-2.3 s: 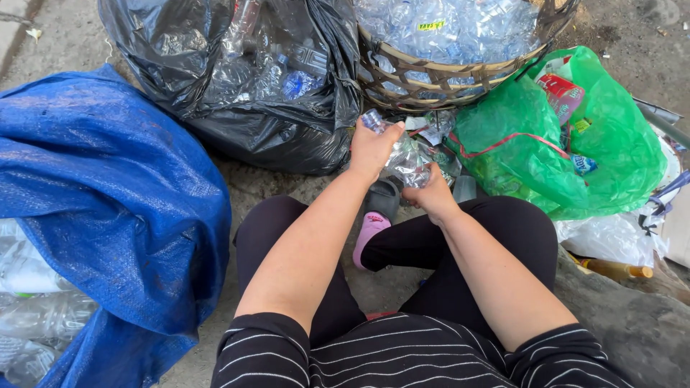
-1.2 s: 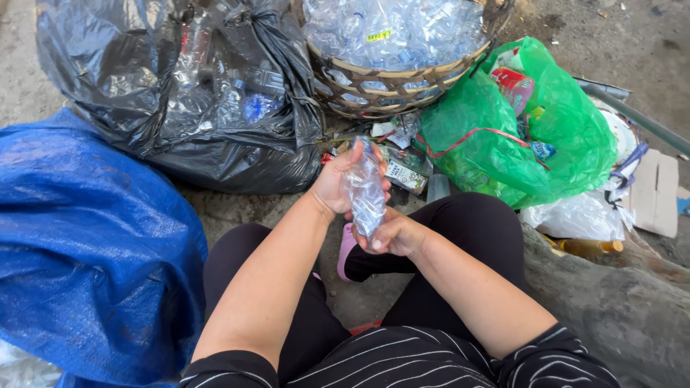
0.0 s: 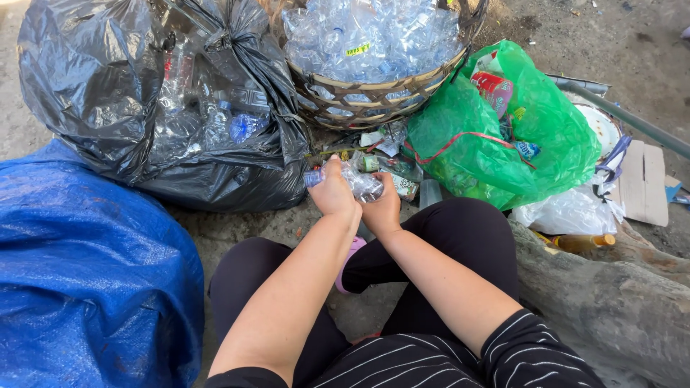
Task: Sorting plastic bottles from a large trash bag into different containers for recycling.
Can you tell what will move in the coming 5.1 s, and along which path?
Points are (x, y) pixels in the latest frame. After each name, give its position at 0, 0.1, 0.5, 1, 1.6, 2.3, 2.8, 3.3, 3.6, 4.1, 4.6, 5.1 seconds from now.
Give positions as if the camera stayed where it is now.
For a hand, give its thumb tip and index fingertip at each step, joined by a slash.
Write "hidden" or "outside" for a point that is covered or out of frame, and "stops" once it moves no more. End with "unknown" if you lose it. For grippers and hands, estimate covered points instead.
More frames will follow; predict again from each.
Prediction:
small crushed clear plastic bottle: (347, 182) (346, 178) (353, 172) (359, 170) (363, 181) (363, 209) (378, 105) hidden hidden hidden hidden hidden
left hand: (338, 151)/(328, 162) (344, 149)/(328, 161) (365, 149)/(345, 152) (363, 144)/(361, 153) (367, 154)/(371, 162) (377, 188)/(381, 197) (331, 133)/(335, 139) (257, 129)/(251, 119) (192, 141)/(182, 131) (186, 138)/(182, 131) (189, 136)/(184, 129) (192, 138)/(187, 127)
right hand: (349, 193)/(371, 173) (347, 193)/(368, 173) (350, 196)/(361, 184) (367, 207)/(366, 188) (367, 226)/(365, 210) (359, 263)/(358, 244) (382, 139)/(384, 134) (306, 89)/(302, 71) (208, 182)/(206, 170) (218, 193)/(213, 186) (222, 188)/(219, 183) (216, 181)/(223, 169)

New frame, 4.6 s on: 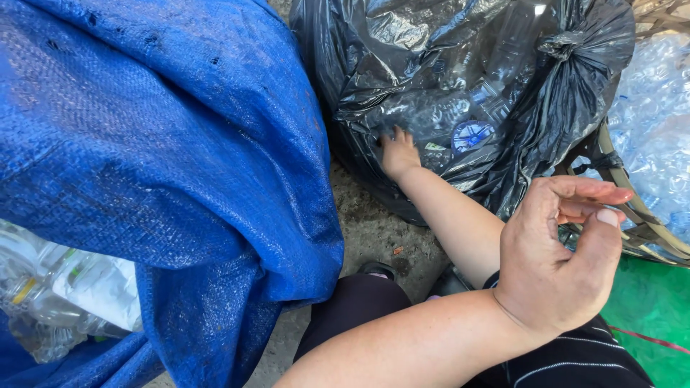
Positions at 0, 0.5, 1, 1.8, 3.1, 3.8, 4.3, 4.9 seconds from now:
large clear plastic bottle with blue neck: hidden hidden (415, 117) (433, 104) (557, 269) (576, 326) (554, 321) (585, 347)
left hand: (610, 218)/(601, 194) (613, 224)/(609, 195) (585, 208)/(574, 186) (587, 204)/(581, 178) (612, 253)/(526, 222) (586, 260)/(507, 227) (639, 301)/(622, 281) (674, 316)/(667, 306)
right hand: (383, 151)/(380, 140) (399, 151)/(407, 140) (373, 121)/(375, 105) (422, 121)/(449, 85) outside outside (614, 362)/(571, 348) (614, 381)/(591, 363)

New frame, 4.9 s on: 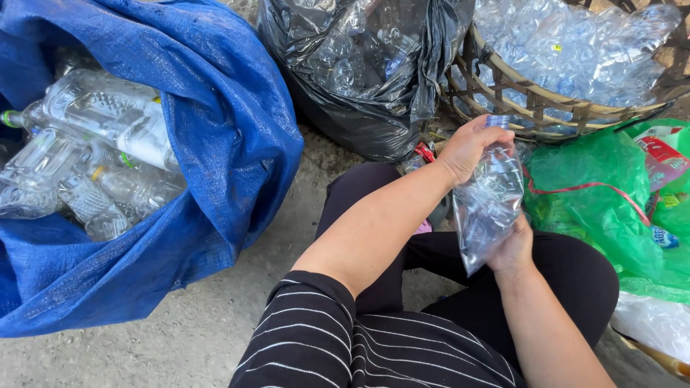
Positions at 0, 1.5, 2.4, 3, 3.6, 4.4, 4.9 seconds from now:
large clear plastic bottle with blue neck: (487, 196) (483, 194) (471, 201) (487, 209) (508, 183) hidden hidden
left hand: (509, 135)/(505, 131) (490, 143)/(489, 145) (525, 174)/(472, 157) (519, 180)/(512, 174) (497, 123)/(486, 143) (514, 169)/(508, 142) (510, 158)/(501, 139)
right hand: (504, 205)/(490, 203) (462, 259)/(470, 216) (444, 251)/(493, 215) (469, 271)/(471, 233) (491, 230)/(497, 207) (530, 93)/(557, 94) (542, 84)/(568, 74)

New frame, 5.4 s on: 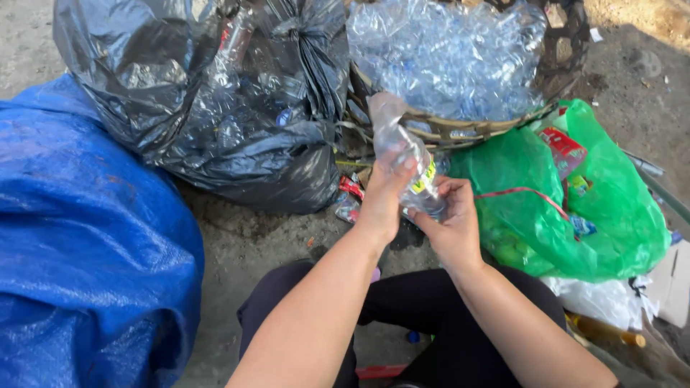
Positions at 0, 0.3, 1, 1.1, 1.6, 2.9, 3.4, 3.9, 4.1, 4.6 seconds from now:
clear plastic bottle with yellow label: (408, 160) (415, 180) (426, 194) (426, 195) (432, 203) (420, 193) (419, 198) (411, 187) (405, 183) (402, 180)
left hand: (412, 161)/(401, 145) (404, 172)/(425, 150) (415, 178)/(442, 177) (413, 178)/(440, 179) (418, 193)/(438, 188) (417, 177)/(407, 161) (424, 186)/(401, 161) (418, 177)/(386, 150) (417, 177)/(376, 148) (412, 183)/(371, 151)
right hand: (406, 209)/(440, 194) (428, 216)/(450, 182) (424, 222)/(451, 201) (424, 224)/(452, 204) (428, 227)/(450, 223) (421, 225)/(438, 205) (427, 215)/(437, 214) (423, 219)/(434, 199) (418, 217)/(427, 206) (407, 225)/(416, 219)

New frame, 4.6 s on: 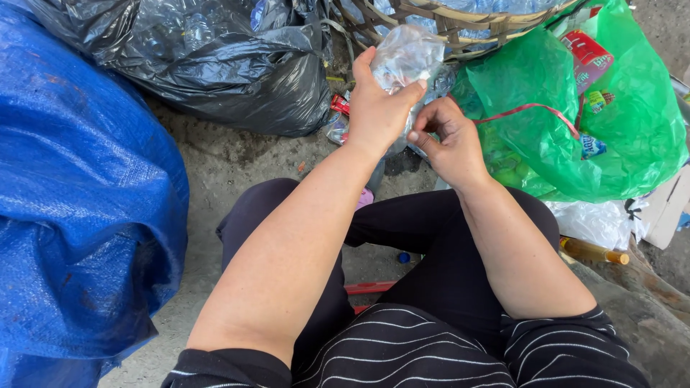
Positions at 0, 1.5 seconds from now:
clear plastic bottle with yellow label: (403, 81) (409, 103)
left hand: (414, 87)/(367, 50) (426, 136)/(404, 54)
right hand: (408, 140)/(417, 132) (433, 117)/(433, 116)

